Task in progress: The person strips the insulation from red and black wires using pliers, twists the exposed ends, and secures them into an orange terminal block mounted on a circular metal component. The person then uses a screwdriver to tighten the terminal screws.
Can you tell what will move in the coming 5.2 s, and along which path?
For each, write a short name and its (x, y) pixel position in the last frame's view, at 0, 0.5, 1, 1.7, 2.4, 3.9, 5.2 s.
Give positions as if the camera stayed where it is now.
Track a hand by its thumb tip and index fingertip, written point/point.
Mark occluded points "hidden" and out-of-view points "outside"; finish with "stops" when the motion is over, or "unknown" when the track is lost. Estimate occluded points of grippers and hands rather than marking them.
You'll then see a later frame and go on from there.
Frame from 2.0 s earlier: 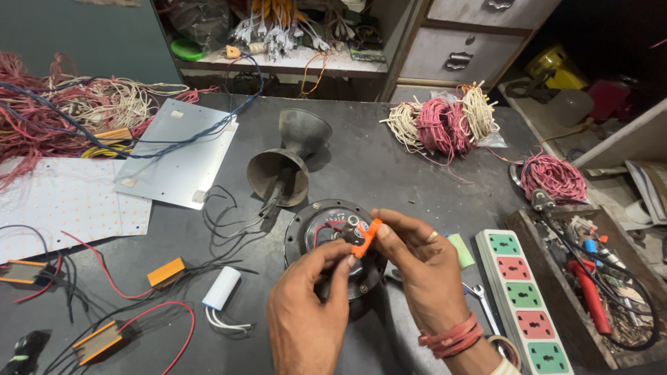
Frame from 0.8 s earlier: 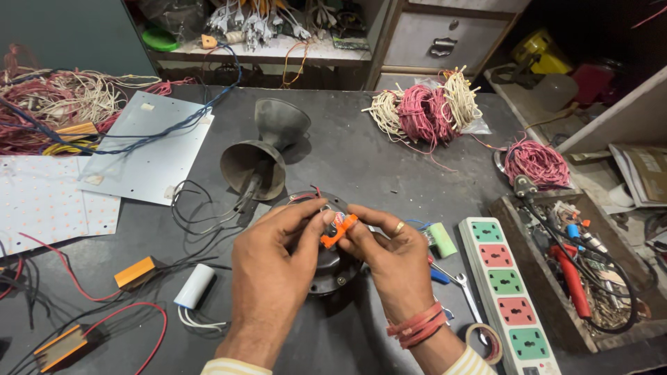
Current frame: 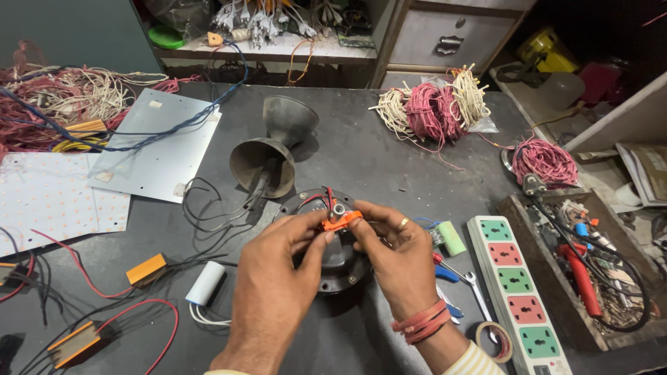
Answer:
left hand: (328, 238)/(326, 210) (327, 234)/(326, 208) (327, 237)/(326, 205) (328, 234)/(327, 207) (323, 223)/(320, 203) (321, 224)/(321, 201) (331, 245)/(329, 222)
right hand: (355, 224)/(354, 205) (356, 229)/(352, 207) (427, 198)/(428, 191) (377, 241)/(372, 226) (347, 237)/(346, 223) (338, 227)/(338, 217) (347, 247)/(346, 237)

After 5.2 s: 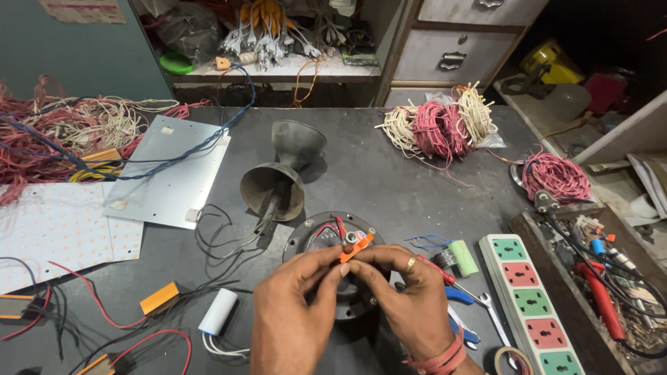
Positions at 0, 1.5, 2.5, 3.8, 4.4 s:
left hand: (342, 268)/(340, 244) (344, 270)/(343, 251) (342, 265)/(339, 242) (335, 258)/(336, 230) (338, 254)/(337, 234)

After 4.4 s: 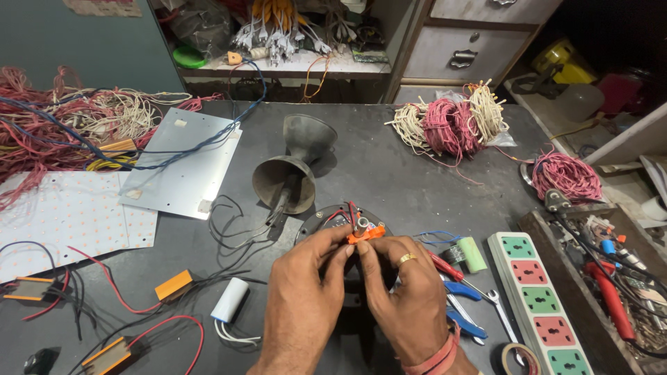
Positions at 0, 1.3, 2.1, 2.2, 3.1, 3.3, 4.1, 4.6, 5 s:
orange plastic terminal block: (366, 234) (368, 236) (367, 230) (366, 229) (358, 219) stops
round black metal motor housing: (347, 254) (348, 254) (347, 252) (347, 250) (345, 240) stops
red-handled screwdriver: (454, 274) (454, 274) (454, 274) (454, 274) (454, 274) (438, 262) (438, 227) (414, 284) (393, 278)
left hand: (347, 248)/(347, 228) (350, 248)/(351, 230) (350, 243)/(349, 224) (349, 242)/(348, 225) (340, 235)/(338, 219) (341, 235)/(338, 219) (343, 235)/(337, 219) (342, 236)/(338, 216) (343, 235)/(340, 213)
right hand: (362, 251)/(368, 247) (366, 251)/(374, 246) (363, 245)/(373, 243) (362, 242)/(371, 242) (363, 284)/(381, 231) (437, 252)/(445, 241) (473, 233)/(466, 223) (405, 283)/(402, 271) (384, 286)/(390, 264)

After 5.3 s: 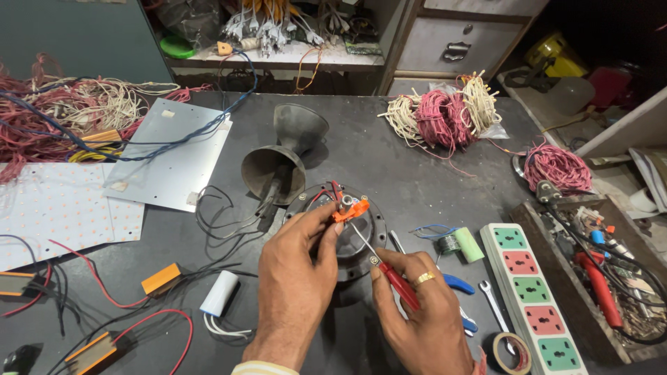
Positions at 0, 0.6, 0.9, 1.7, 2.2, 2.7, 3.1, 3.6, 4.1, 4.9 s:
right hand: (375, 275)/(380, 254) (374, 274)/(380, 253) (371, 270)/(379, 250) (377, 254)/(373, 262) (372, 255)/(374, 257) (376, 250)/(374, 262) (378, 252)/(375, 260) (374, 258)/(379, 258) (378, 255)/(378, 260) (379, 253)/(377, 255)

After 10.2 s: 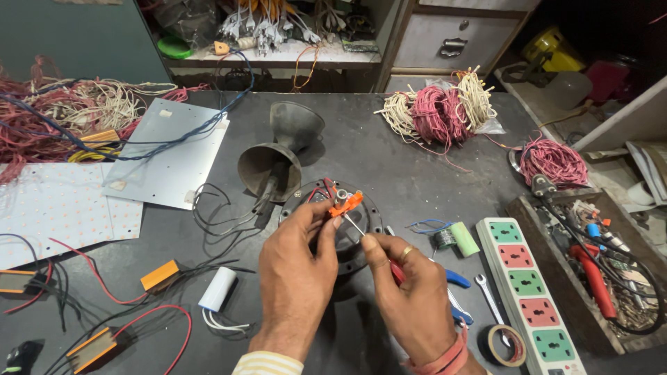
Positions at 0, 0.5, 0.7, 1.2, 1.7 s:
red-handled screwdriver: (379, 252) (388, 249) (421, 228) (411, 239) (401, 228)
left hand: (332, 220)/(328, 205) (335, 226)/(329, 208) (335, 225)/(330, 206) (342, 229)/(334, 206) (333, 225)/(320, 231)
right hand: (368, 247)/(369, 245) (375, 246)/(372, 244) (415, 226)/(415, 224) (409, 248)/(409, 232) (379, 240)/(379, 227)

